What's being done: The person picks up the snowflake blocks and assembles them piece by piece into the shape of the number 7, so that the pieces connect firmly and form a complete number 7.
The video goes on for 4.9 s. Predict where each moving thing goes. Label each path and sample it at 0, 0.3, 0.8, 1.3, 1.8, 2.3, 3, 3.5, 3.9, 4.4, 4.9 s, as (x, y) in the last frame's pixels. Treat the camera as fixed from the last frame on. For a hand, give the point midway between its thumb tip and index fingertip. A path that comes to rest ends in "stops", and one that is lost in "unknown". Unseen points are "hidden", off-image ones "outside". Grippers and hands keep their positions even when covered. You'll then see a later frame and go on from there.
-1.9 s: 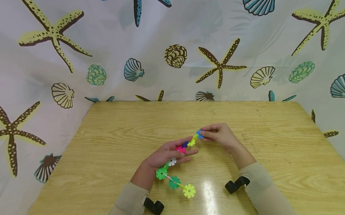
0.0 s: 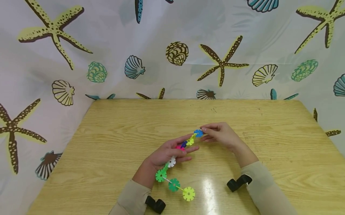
right hand: (190, 127) (196, 125) (197, 127) (197, 128) (199, 132) (203, 136) (212, 143) (220, 146) (222, 148) (222, 148) (221, 145)

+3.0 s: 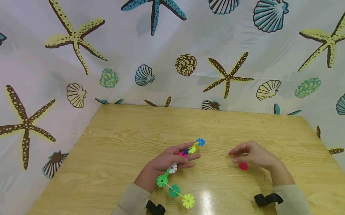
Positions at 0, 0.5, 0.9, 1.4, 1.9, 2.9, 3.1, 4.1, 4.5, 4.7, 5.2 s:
pink snowflake block: (243, 165) (243, 165) (243, 165) (245, 163) (244, 159) (237, 154) (235, 153) (228, 150) (225, 149) (224, 148) (220, 145)
right hand: (216, 152) (224, 155) (226, 158) (225, 158) (225, 154) (221, 148) (219, 147) (213, 145) (211, 144) (209, 143) (205, 140)

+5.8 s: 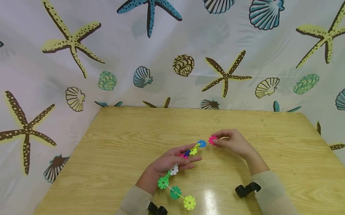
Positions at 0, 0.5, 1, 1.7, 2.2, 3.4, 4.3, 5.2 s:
multicolored snowflake block assembly: (181, 162) (181, 162) (181, 162) (181, 164) (180, 163) (185, 162) (191, 137) (208, 149)
light blue snowflake block: (202, 144) (202, 144) (203, 145) (205, 146) (203, 144) (208, 143) (216, 151) (213, 176)
pink snowflake block: (213, 140) (210, 140) (210, 140) (210, 143) (208, 141) (213, 140) (223, 155) (215, 185)
left hand: (183, 147) (183, 147) (184, 147) (184, 147) (182, 145) (181, 157) (183, 135) (198, 142)
right hand: (200, 136) (199, 135) (198, 136) (197, 138) (196, 138) (199, 137) (207, 150) (201, 175)

